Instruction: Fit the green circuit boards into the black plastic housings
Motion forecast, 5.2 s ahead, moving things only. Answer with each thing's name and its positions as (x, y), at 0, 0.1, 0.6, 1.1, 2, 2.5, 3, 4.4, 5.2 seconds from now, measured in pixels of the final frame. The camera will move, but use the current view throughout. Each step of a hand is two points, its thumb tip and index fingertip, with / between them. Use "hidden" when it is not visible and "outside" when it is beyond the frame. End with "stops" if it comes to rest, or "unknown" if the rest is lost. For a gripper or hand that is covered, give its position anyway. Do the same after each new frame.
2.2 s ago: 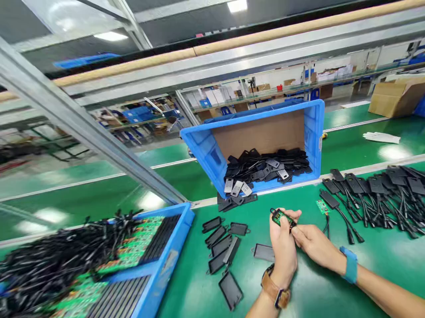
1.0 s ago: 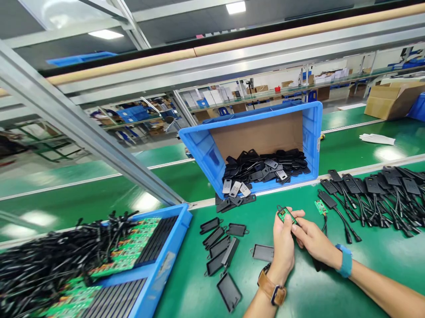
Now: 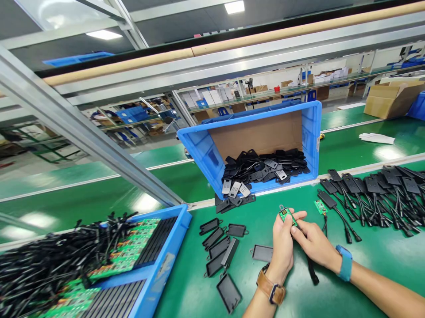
black plastic housing: (286, 217) (286, 217) (286, 217) (289, 215) (257, 213) (270, 214) (267, 216) (283, 218) (290, 223)
green circuit board with cables: (286, 216) (286, 216) (285, 216) (289, 214) (257, 213) (270, 214) (267, 216) (283, 218) hidden
flat black housing cover: hidden hidden hidden hidden hidden hidden hidden (299, 204) (291, 222)
bunch of black plastic covers: (290, 165) (290, 165) (290, 165) (290, 165) (290, 165) (290, 165) (280, 167) (276, 206) (276, 206)
left hand: (290, 214)/(292, 212) (290, 214)/(292, 212) (290, 213)/(293, 211) (292, 213)/(295, 211) (257, 206)/(260, 203) (271, 207)/(273, 207) (266, 207)/(271, 208) (280, 208)/(287, 212) (283, 213)/(286, 214)
right hand: (291, 228)/(295, 238) (291, 229)/(296, 239) (292, 227)/(295, 238) (293, 225)/(297, 236) (286, 252)/(285, 250) (295, 231)/(291, 224) (281, 168)/(286, 158) (304, 206)/(294, 201) (291, 214)/(296, 219)

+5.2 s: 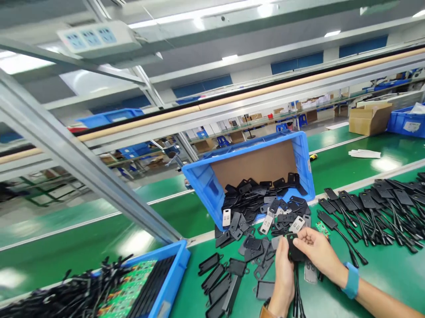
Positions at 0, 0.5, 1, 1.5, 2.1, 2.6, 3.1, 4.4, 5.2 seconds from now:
black plastic housing: (294, 248) (296, 251) (295, 250) (295, 250) (294, 245) (297, 247) (300, 250) (305, 247) (303, 242)
flat black housing cover: (295, 247) (297, 251) (296, 250) (296, 250) (294, 245) (297, 247) (300, 249) (305, 246) (303, 241)
left hand: (286, 238)/(290, 239) (288, 239)/(286, 235) (288, 238)/(285, 234) (289, 240)/(285, 235) (300, 243)/(296, 233) (301, 242)/(303, 235) (303, 245)/(310, 240) (312, 251)/(316, 250) (309, 242)/(315, 254)
right hand: (294, 238)/(299, 244) (293, 239)/(299, 248) (293, 238)/(297, 246) (293, 238)/(297, 246) (294, 235)/(298, 239) (296, 235)/(291, 234) (297, 237)/(291, 242) (303, 241)/(296, 237) (304, 228)/(292, 228)

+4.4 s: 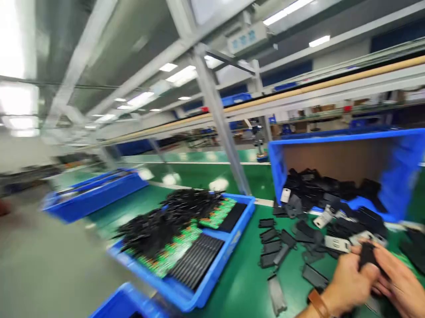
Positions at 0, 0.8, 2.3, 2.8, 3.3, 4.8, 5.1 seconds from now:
black plastic housing: (369, 260) (369, 252) (360, 247) (359, 247) (359, 245) (368, 252) (367, 253)
flat black housing cover: (369, 259) (369, 251) (360, 246) (359, 246) (359, 245) (368, 251) (367, 253)
left hand: (382, 269)/(384, 271) (380, 258)/(383, 274) (363, 243)/(367, 254) (351, 237)/(368, 246) (366, 246)/(369, 254) (383, 260)/(380, 270) (363, 246)/(383, 264)
right hand: (369, 252)/(356, 244) (376, 240)/(356, 232) (361, 264)/(355, 229) (362, 262)/(353, 231) (365, 263)/(354, 227) (372, 237)/(357, 237) (379, 236)/(358, 235)

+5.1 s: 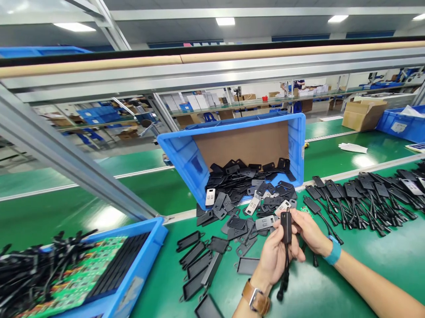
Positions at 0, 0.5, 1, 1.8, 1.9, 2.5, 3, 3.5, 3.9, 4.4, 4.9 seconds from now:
black plastic housing: (286, 228) (287, 222) (287, 218) (343, 189) (341, 188) hidden hidden hidden hidden hidden hidden
flat black housing cover: (286, 228) (287, 222) (287, 218) (343, 189) (341, 188) hidden hidden hidden hidden hidden hidden
green circuit board with cables: (305, 211) (305, 211) (305, 211) (305, 211) (305, 211) (304, 212) (295, 203) (277, 220) (282, 223) stops
left hand: (283, 224)/(296, 230) (286, 223)/(296, 224) (293, 227)/(295, 220) (272, 227)/(272, 214) (269, 227)/(272, 214) (274, 226)/(281, 225) (257, 221)/(259, 214) (275, 220)/(279, 209) (283, 223)/(285, 211) (289, 225)/(285, 212) (288, 225)/(284, 212)
right hand: (291, 210)/(279, 215) (289, 212)/(278, 218) (289, 211)/(281, 219) (341, 185)/(344, 187) (340, 185)/(345, 183) (305, 215)/(311, 215) (302, 208)/(305, 208) (281, 226)/(280, 225) (286, 222)/(283, 220) (285, 219)/(284, 221) (286, 218)/(284, 222)

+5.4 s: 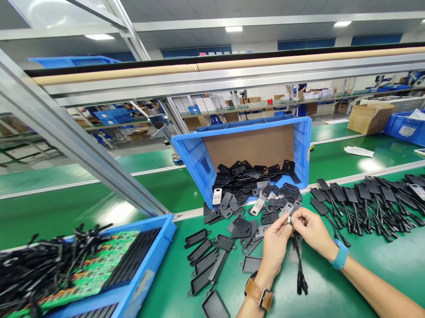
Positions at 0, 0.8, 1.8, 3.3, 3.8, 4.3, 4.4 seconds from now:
green circuit board with cables: (291, 221) (282, 220) (279, 221) (283, 225) (290, 212) (286, 225) (286, 225)
black plastic housing: hidden hidden hidden hidden (270, 216) (282, 226) (283, 225)
left hand: (294, 225)/(289, 213) (282, 220)/(281, 211) (276, 217)/(276, 209) unknown
right hand: (292, 219)/(295, 227) (302, 189)/(304, 191) (293, 234)/(289, 232) (285, 236)/(284, 232) (294, 223)/(293, 222) (293, 233)/(291, 233) (294, 235)/(291, 235)

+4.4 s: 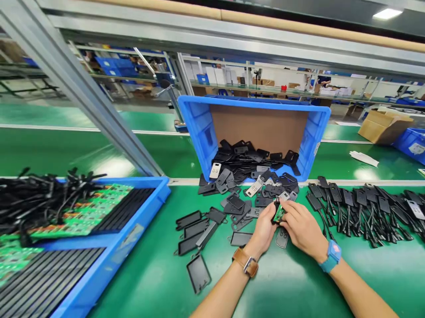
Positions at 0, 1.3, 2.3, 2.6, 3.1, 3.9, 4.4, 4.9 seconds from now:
green circuit board with cables: (279, 213) (274, 208) (269, 212) (269, 212) (269, 211) (269, 213) (274, 212) (266, 207)
black plastic housing: (276, 212) (274, 210) (269, 213) (269, 213) (268, 212) (268, 214) (274, 214) (267, 209)
left hand: (278, 205)/(282, 202) (282, 209)/(284, 204) (272, 205)/(271, 201) (273, 205)/(272, 202) (272, 205)/(270, 202) (273, 207)/(272, 204) (278, 208)/(278, 204) (273, 206)/(268, 199)
right hand: (284, 224)/(281, 223) (282, 227)/(273, 218) (274, 224)/(279, 235) (275, 226)/(279, 239) (277, 225)/(276, 232) (276, 223)/(279, 238) (276, 224)/(273, 216) (292, 210)/(299, 212)

